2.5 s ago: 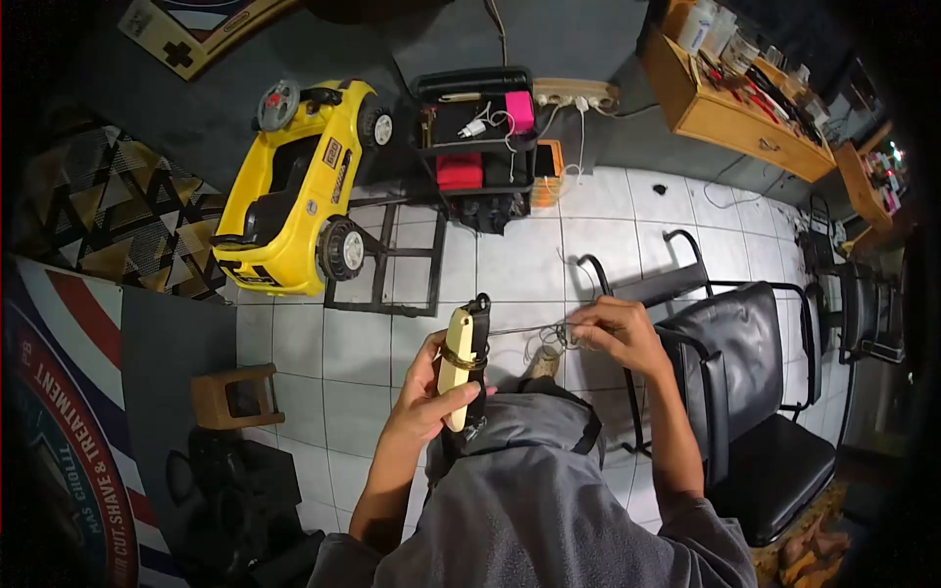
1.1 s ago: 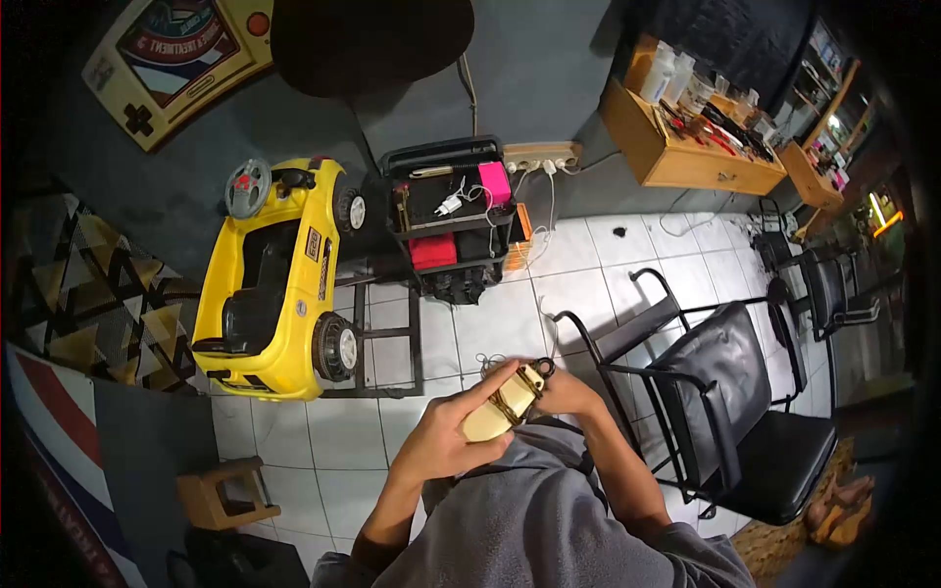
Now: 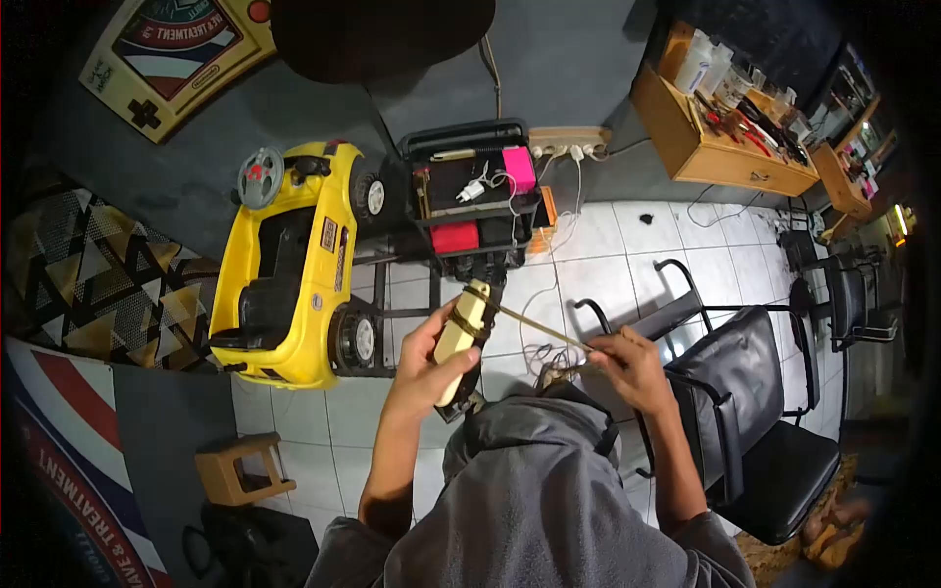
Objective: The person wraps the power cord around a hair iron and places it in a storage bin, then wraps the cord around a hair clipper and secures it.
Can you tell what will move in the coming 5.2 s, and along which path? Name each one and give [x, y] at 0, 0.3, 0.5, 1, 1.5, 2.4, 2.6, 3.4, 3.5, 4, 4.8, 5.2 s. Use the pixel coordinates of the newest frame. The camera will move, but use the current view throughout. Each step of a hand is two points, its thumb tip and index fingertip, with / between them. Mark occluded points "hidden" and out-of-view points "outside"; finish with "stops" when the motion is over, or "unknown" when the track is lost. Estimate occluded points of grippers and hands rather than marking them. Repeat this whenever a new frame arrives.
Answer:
cream and black corded hair clipper: [463, 343] [495, 365] [524, 378] [583, 444] [562, 405] [497, 368] [490, 365] [478, 363] [475, 362] [477, 357] [591, 425] [572, 397]
left hand: [476, 353]/[469, 302] [503, 371]/[504, 325] [534, 390]/[532, 340] [567, 475]/[602, 414] [570, 445]/[577, 372] [510, 380]/[503, 331] [502, 372]/[490, 324] [481, 364]/[491, 336] [476, 360]/[487, 335] [461, 360]/[486, 338] [571, 457]/[602, 396] [576, 434]/[589, 366]
right hand: [593, 357]/[596, 350] [641, 365]/[640, 380] [626, 395]/[634, 399] [585, 353]/[588, 353] [576, 403]/[572, 403] [614, 395]/[612, 407] [617, 405]/[629, 396] [615, 397]/[623, 381] [617, 397]/[623, 381] [638, 398]/[638, 407] [608, 332]/[610, 333] [595, 378]/[583, 370]

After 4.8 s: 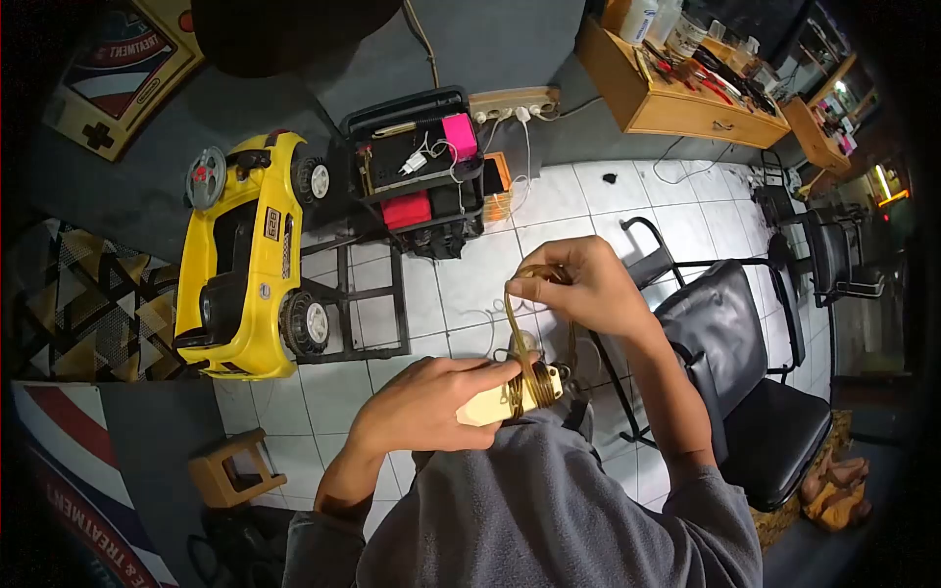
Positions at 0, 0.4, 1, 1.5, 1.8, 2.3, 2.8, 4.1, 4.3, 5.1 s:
cream and black corded hair clipper: [509, 395] [491, 364] [469, 313] [441, 291] [337, 259] [352, 286] [486, 333] [318, 312] [353, 322] [292, 347]
left hand: [489, 431]/[522, 362] [489, 406]/[496, 328] [482, 346]/[474, 274] [457, 313]/[447, 251] [353, 252]/[345, 224] [375, 293]/[356, 243] [493, 354]/[485, 303] [295, 335]/[312, 252] [344, 349]/[364, 289] [286, 400]/[299, 277]
right hand: [518, 289]/[524, 291] [525, 342]/[510, 334] [504, 312]/[510, 300] [522, 305]/[512, 325] [535, 323]/[533, 326] [553, 333]/[556, 336] [505, 300]/[504, 278] [507, 389]/[486, 360] [501, 351]/[490, 334] [498, 331]/[497, 324]

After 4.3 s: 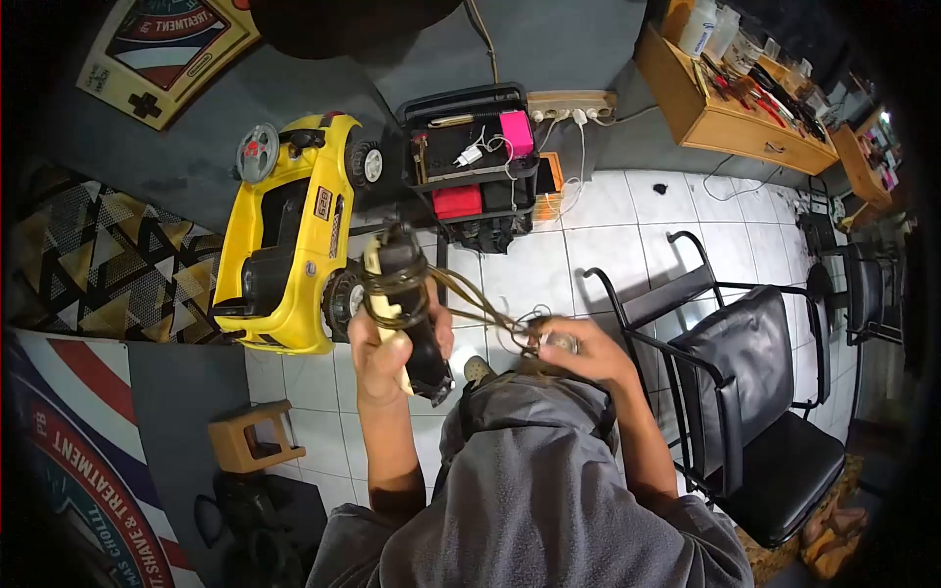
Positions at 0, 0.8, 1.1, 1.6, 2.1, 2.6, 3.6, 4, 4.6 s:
cream and black corded hair clipper: [404, 310] [337, 327] [317, 337] [320, 318] [465, 315] [409, 296] [321, 304] [329, 307] [339, 311]
left hand: [399, 338]/[421, 280] [337, 383]/[358, 262] [284, 389]/[292, 269] [303, 355]/[306, 263] [457, 332]/[477, 273] [369, 303]/[404, 238] [273, 289]/[305, 239] [280, 295]/[317, 235] [289, 302]/[327, 240]
right hand: [544, 352]/[535, 335] [539, 332]/[539, 325] [562, 335]/[567, 333] [612, 320]/[614, 317] [509, 347]/[511, 337] [521, 359]/[522, 342] [566, 340]/[555, 338] [568, 338]/[560, 336] [510, 416]/[483, 397]

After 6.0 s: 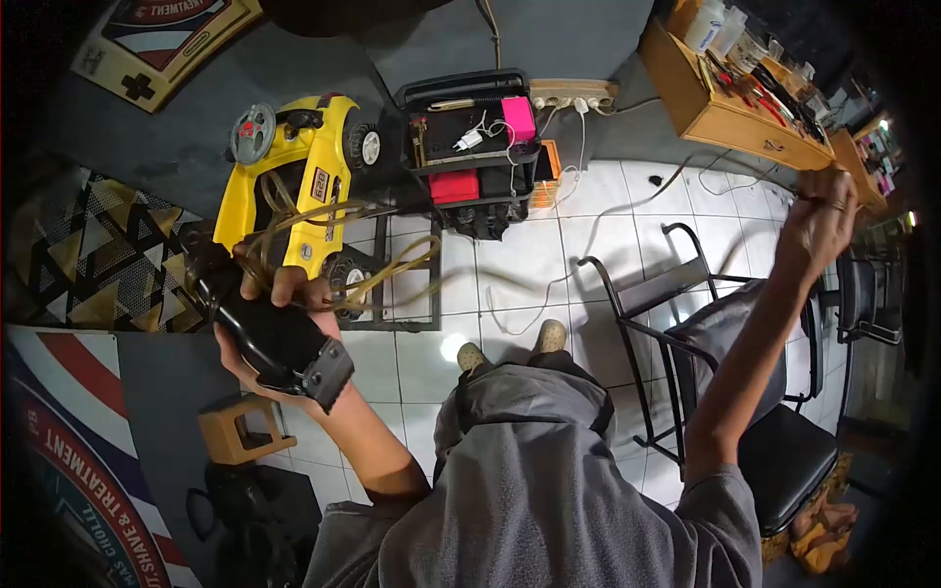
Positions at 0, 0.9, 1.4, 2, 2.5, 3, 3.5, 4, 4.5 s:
cream and black corded hair clipper: [269, 326] [331, 306] [480, 331] [433, 325] [456, 325] [428, 297] [526, 390] [526, 360] [529, 342]
left hand: [218, 339]/[235, 252] [288, 322]/[317, 230] [470, 334]/[500, 288] [408, 320]/[452, 273] [455, 324]/[476, 293] [451, 316]/[421, 274] [517, 420]/[531, 370] [515, 398]/[524, 337] [530, 380]/[528, 319]
right hand: [847, 178]/[827, 160] [537, 312]/[535, 293] [521, 322]/[550, 224] [610, 284]/[612, 277] [532, 307]/[524, 314] [587, 363]/[591, 367] [508, 235]/[524, 241] [542, 347]/[516, 318] [566, 315]/[553, 301]

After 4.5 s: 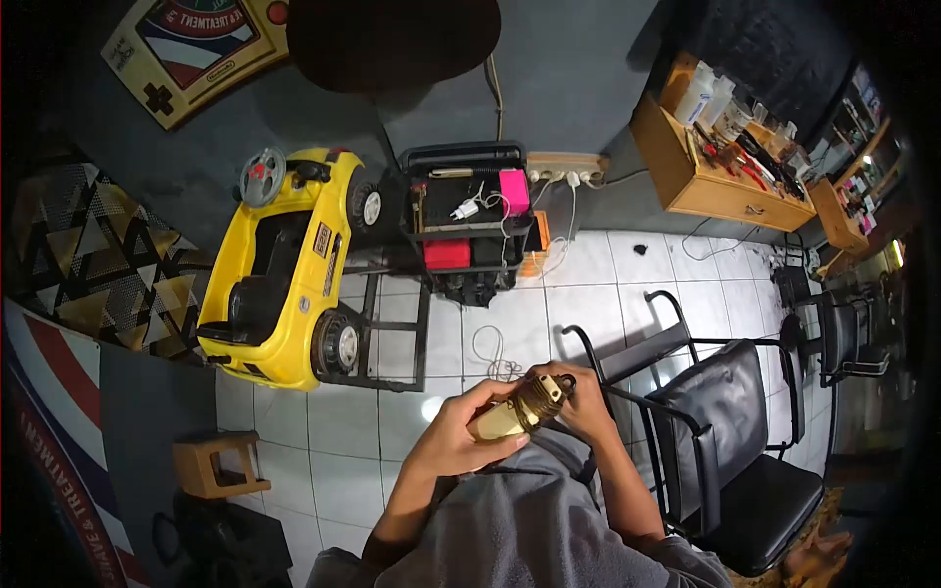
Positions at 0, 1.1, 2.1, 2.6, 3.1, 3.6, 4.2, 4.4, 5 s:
cream and black corded hair clipper: [519, 409] [488, 400] [469, 390] [452, 362] [539, 453] [519, 413] [543, 434] [552, 455] [557, 470]
left hand: [520, 442]/[520, 388] [501, 416]/[500, 377] [478, 407]/[483, 371] [465, 379]/[456, 347] [522, 474]/[548, 430] [520, 446]/[527, 385] [552, 450]/[558, 407] [561, 458]/[581, 440] [567, 474]/[580, 467]
right hand: [553, 384]/[541, 371] [525, 393]/[535, 362] [530, 403]/[537, 394] [542, 447]/[542, 452] [554, 293]/[557, 315] [534, 402]/[521, 382] [581, 352]/[577, 342] [603, 341]/[598, 333] [555, 355]/[545, 356]

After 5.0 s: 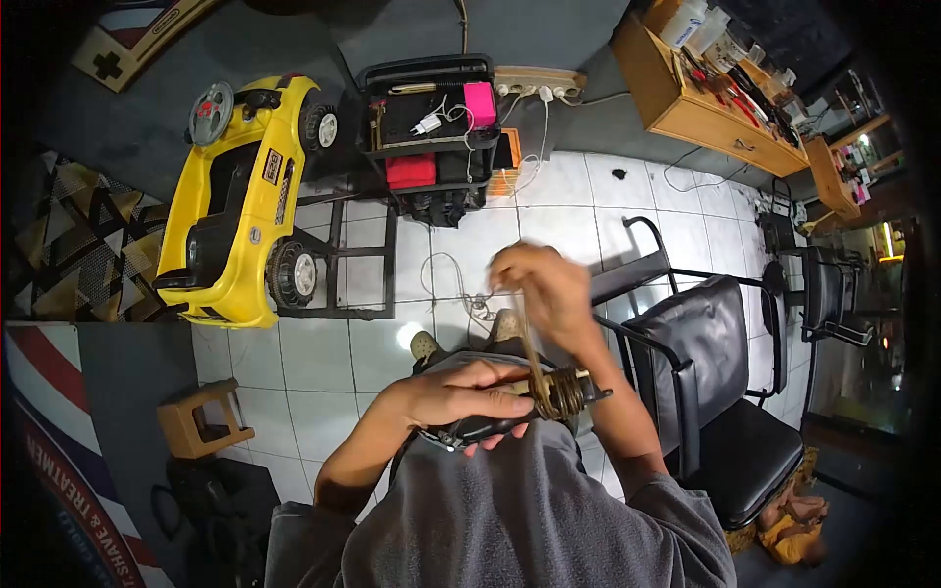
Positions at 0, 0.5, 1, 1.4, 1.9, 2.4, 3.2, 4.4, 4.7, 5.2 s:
cream and black corded hair clipper: [515, 406] [512, 417] [491, 354] [500, 350] [500, 338] [396, 259] [470, 307] [521, 362] [514, 349] [454, 278]
left hand: [526, 411]/[544, 403] [520, 423]/[536, 427] [488, 398]/[484, 332] [494, 383]/[488, 299] [497, 366]/[487, 294] [405, 285]/[377, 229] [462, 339]/[465, 286] [500, 390]/[517, 328] [481, 373]/[492, 311] [450, 304]/[433, 251]
right hand: [510, 267]/[496, 267] [542, 268]/[533, 258] [501, 345]/[494, 328] [523, 307]/[520, 293] [494, 311]/[494, 298] [524, 349]/[528, 347] [539, 316]/[517, 328] [525, 213]/[531, 229] [480, 273]/[483, 288] [493, 338]/[487, 335]

